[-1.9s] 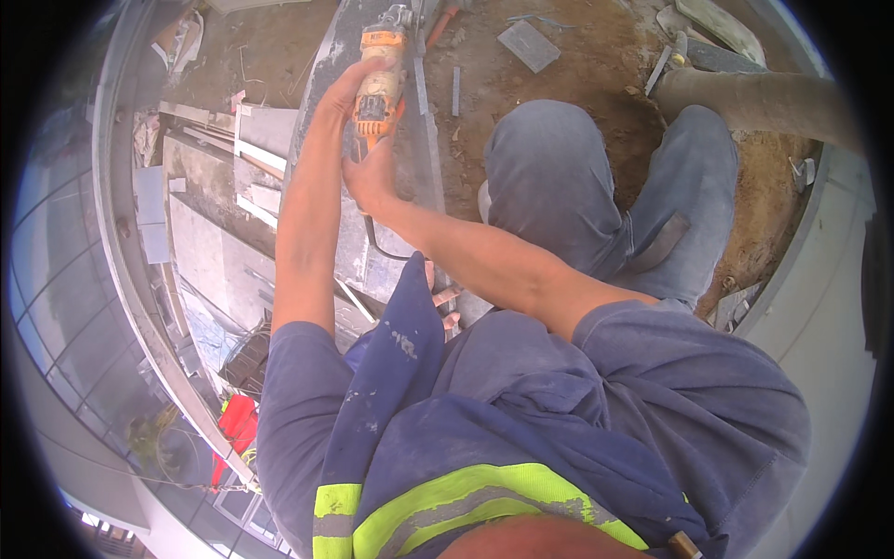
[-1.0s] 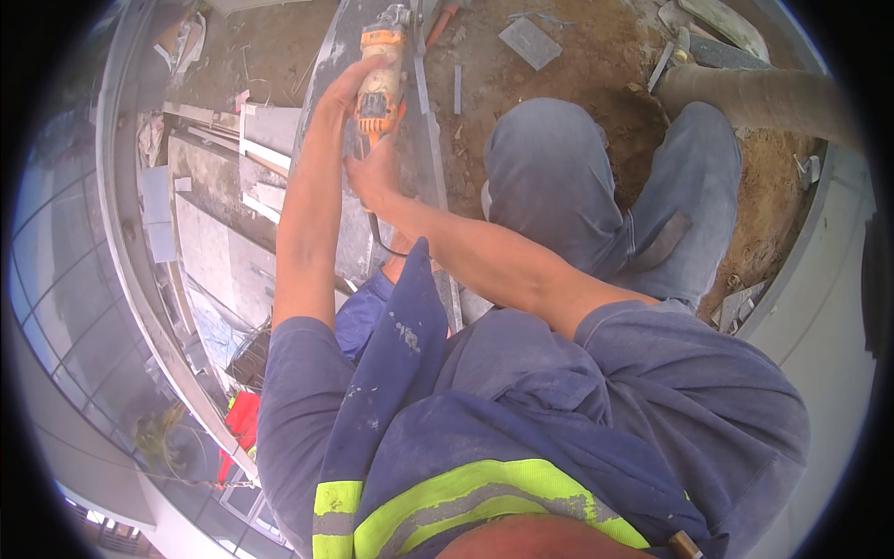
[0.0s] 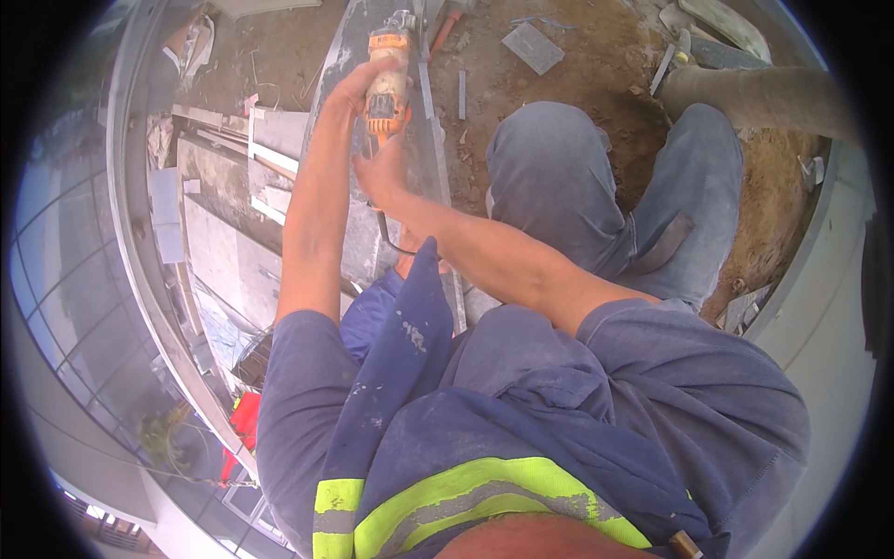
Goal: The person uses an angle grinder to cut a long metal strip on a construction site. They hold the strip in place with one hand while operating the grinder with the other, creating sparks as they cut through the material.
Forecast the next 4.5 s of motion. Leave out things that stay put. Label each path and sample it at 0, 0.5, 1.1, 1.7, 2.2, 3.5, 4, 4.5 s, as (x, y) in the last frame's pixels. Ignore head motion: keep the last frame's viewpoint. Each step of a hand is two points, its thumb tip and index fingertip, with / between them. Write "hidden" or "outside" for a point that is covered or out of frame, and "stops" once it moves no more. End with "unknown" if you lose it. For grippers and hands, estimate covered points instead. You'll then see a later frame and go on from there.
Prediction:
right hand: (358, 157)/(388, 135) (361, 162)/(387, 143) (356, 170)/(383, 156) (357, 163)/(385, 145) (356, 162)/(387, 144) (356, 170)/(385, 155) stops

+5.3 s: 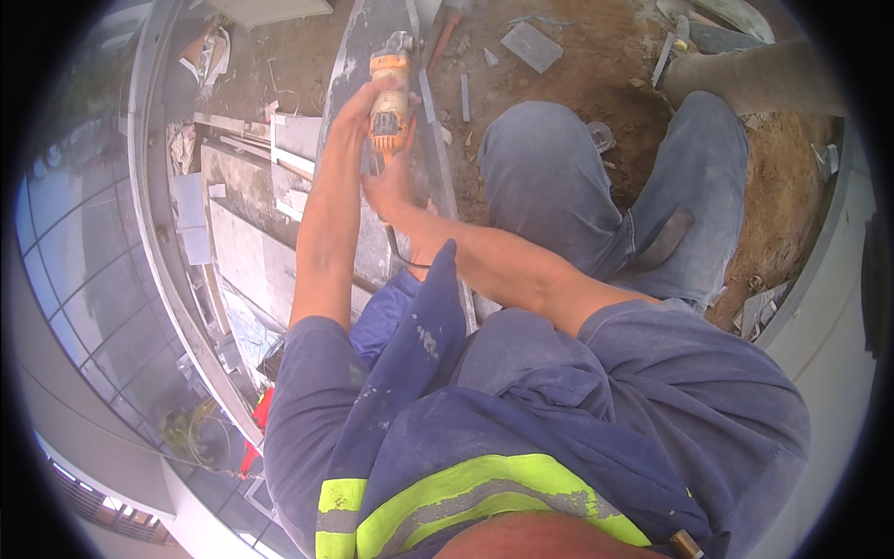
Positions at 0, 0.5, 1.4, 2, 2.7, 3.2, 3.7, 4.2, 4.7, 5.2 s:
orange angle grinder: (390, 96) (388, 100) (441, 77) (486, 61) (485, 126) (466, 134) (458, 140) (458, 137) (456, 132) (463, 126)
long gray stone strip: (429, 157) (429, 157) (429, 157) (429, 157) (426, 106) (425, 110) (421, 107) (424, 100) (422, 93) (423, 88)
left hand: (398, 82)/(406, 85) (397, 85)/(407, 87) (392, 10)/(375, 15) (506, 104)/(461, 84) (513, 190)/(477, 197) (500, 190)/(468, 202) (490, 196)/(455, 204) (490, 191)/(456, 199) (489, 184)/(454, 190) (494, 180)/(458, 185)
right hand: (363, 178)/(389, 164) (358, 181)/(385, 167) (353, 78)/(371, 93) (473, 69)/(466, 69) (470, 103)/(474, 105) (447, 110)/(451, 111) (442, 117)/(444, 119) (442, 112)/(444, 115) (441, 106)/(443, 111) (446, 104)/(449, 106)

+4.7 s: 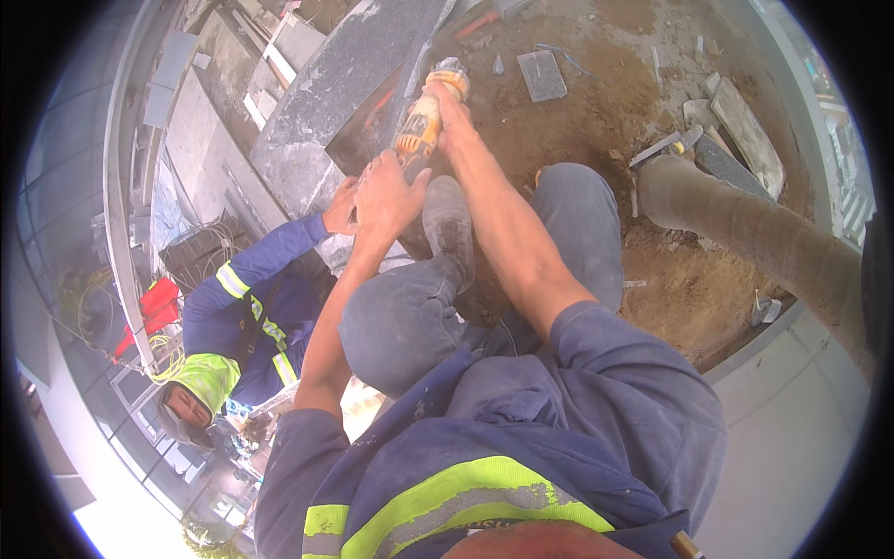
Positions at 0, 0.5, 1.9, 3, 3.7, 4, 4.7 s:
orange angle grinder: (427, 115) (437, 112) (565, 112) (608, 92) stops
long gray stone strip: (411, 70) (413, 66) (407, 78) (407, 78) (349, 108) (358, 125) (366, 57)
left hand: (425, 176)/(393, 166) (432, 175)/(399, 164) (497, 184)/(480, 169) (519, 108)/(510, 92) (355, 196)/(322, 183) (364, 211)/(336, 197) (346, 222)/(323, 205)
right hand: (425, 86)/(426, 91) (432, 87)/(434, 89) (525, 100)/(531, 96) (585, 85)/(604, 98) (516, 42)/(541, 40) (429, 3)/outside outside

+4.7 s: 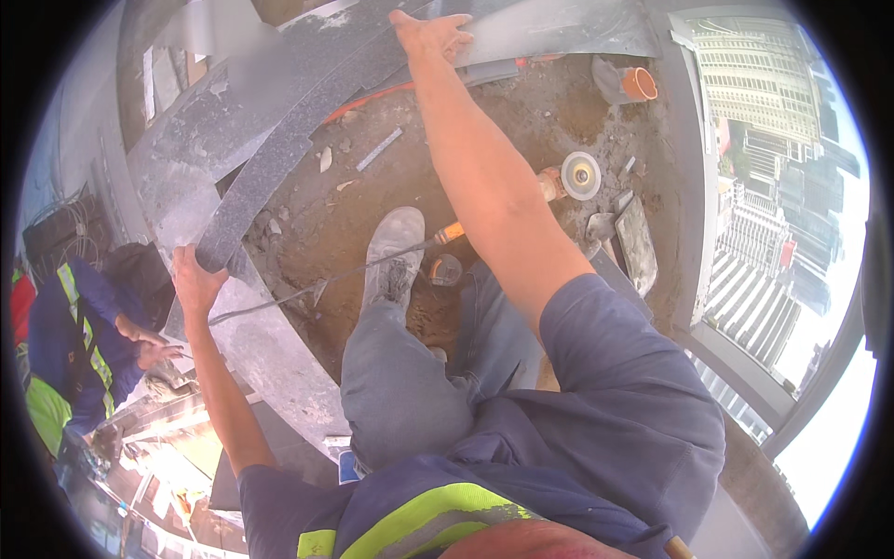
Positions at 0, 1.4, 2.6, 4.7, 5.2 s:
long gray stone strip: (321, 101) (517, 65) (463, 70) (487, 64) (489, 67)
left hand: (219, 271)/(197, 245) (307, 162)/(298, 153) (326, 146)/(316, 137) (241, 184)/(271, 159) (224, 189)/(249, 188)
right hand: (398, 23)/(474, 26) (576, 58)/(582, 54) (553, 58)/(549, 73) (579, 57)/(576, 61) (526, 58)/(526, 61)

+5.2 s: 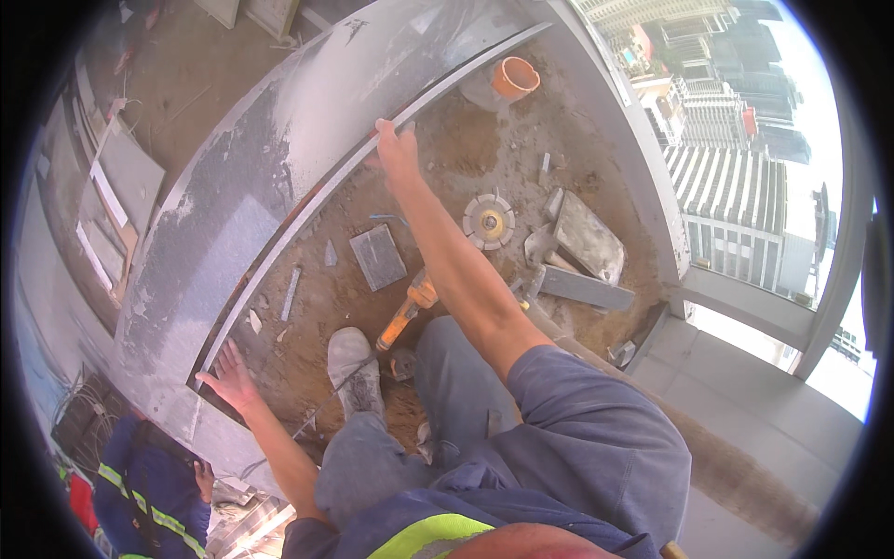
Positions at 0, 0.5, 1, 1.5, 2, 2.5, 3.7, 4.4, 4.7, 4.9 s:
long gray stone strip: (332, 182) (327, 182) (321, 189) (318, 187) (315, 191) (317, 167) (343, 152) (342, 157) (344, 149) (337, 148)
left hand: (194, 373)/(214, 352) (194, 374)/(207, 345) (191, 369)/(201, 339) (188, 371)/(196, 337) (186, 372)/(193, 338) stops
right hand: (379, 121)/(385, 118) (385, 112)/(391, 123) (391, 105)/(393, 119) (400, 98)/(401, 112) (423, 84)/(418, 87) (410, 80)/(425, 86) (429, 75)/(439, 78) stops

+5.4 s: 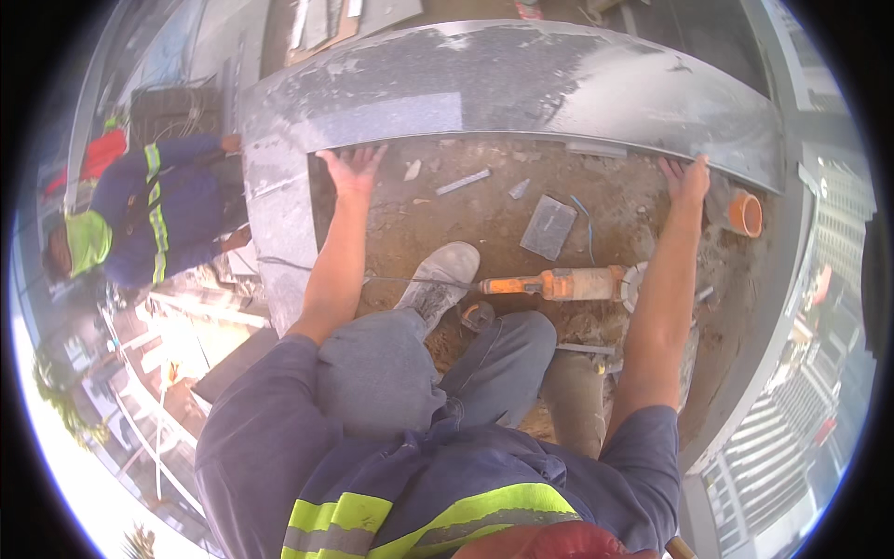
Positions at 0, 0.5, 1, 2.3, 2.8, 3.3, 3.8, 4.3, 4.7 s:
long gray stone strip: (538, 137) (508, 147) (537, 141) (465, 87) (523, 92) (580, 120) (540, 134) (530, 136) (548, 133)
left hand: (309, 158)/(343, 150) (323, 165)/(347, 157) (311, 164)/(341, 155) (291, 144)/(311, 134) (288, 146)/(312, 132) (301, 139)/(324, 125) (304, 156)/(334, 155) (312, 156)/(341, 153) (308, 157)/(332, 155)
right hand: (695, 148)/(688, 150) (706, 152)/(695, 152) (696, 146)/(688, 146) (472, 214)/(468, 202) (484, 202)/(483, 188) (680, 135)/(691, 153) (683, 142)/(697, 160) stops

